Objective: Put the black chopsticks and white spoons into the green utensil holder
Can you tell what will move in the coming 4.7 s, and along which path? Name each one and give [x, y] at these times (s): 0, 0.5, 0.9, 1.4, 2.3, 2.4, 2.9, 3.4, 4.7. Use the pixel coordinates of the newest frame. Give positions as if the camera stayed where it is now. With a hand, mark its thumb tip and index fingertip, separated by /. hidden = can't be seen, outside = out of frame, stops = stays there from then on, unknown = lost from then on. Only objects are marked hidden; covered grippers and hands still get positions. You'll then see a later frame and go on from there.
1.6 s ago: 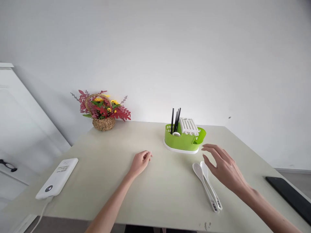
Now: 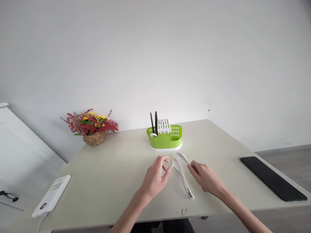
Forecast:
white plastic spoon: [190, 168] [159, 165] [137, 129] [149, 133] [150, 136] stops
white plastic spoon: [183, 177] [183, 177] [183, 177] [183, 177] [174, 177] [168, 174] [154, 163] [140, 129] [147, 133]
left hand: [172, 167]/[171, 161] [145, 153]/[148, 159] [127, 130]/[129, 127] [144, 134]/[149, 132] [156, 165]/[156, 163] [159, 167]/[158, 162] [142, 159]/[149, 160] [128, 131]/[136, 126] [134, 158]/[136, 156]
right hand: [189, 165]/[194, 174] [171, 172]/[171, 173] [202, 162]/[203, 162] [205, 165]/[205, 165] [175, 177]/[178, 183] [172, 178]/[175, 185] [163, 175]/[163, 171] [180, 170]/[180, 166] [173, 153]/[176, 141]

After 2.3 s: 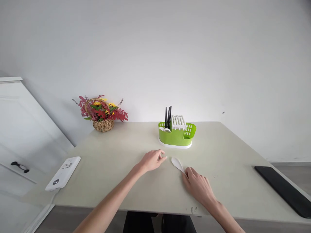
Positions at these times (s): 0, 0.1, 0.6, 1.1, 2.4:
white plastic spoon: [184, 172] [179, 168] [168, 156] [154, 120] [159, 126]
left hand: [166, 158]/[166, 156] [170, 161]/[167, 155] [157, 150]/[162, 153] [142, 121]/[150, 117] [143, 148]/[144, 147]
right hand: [185, 173]/[187, 179] [182, 173]/[184, 180] [176, 169]/[175, 165] [191, 166]/[190, 163] [185, 149]/[190, 138]

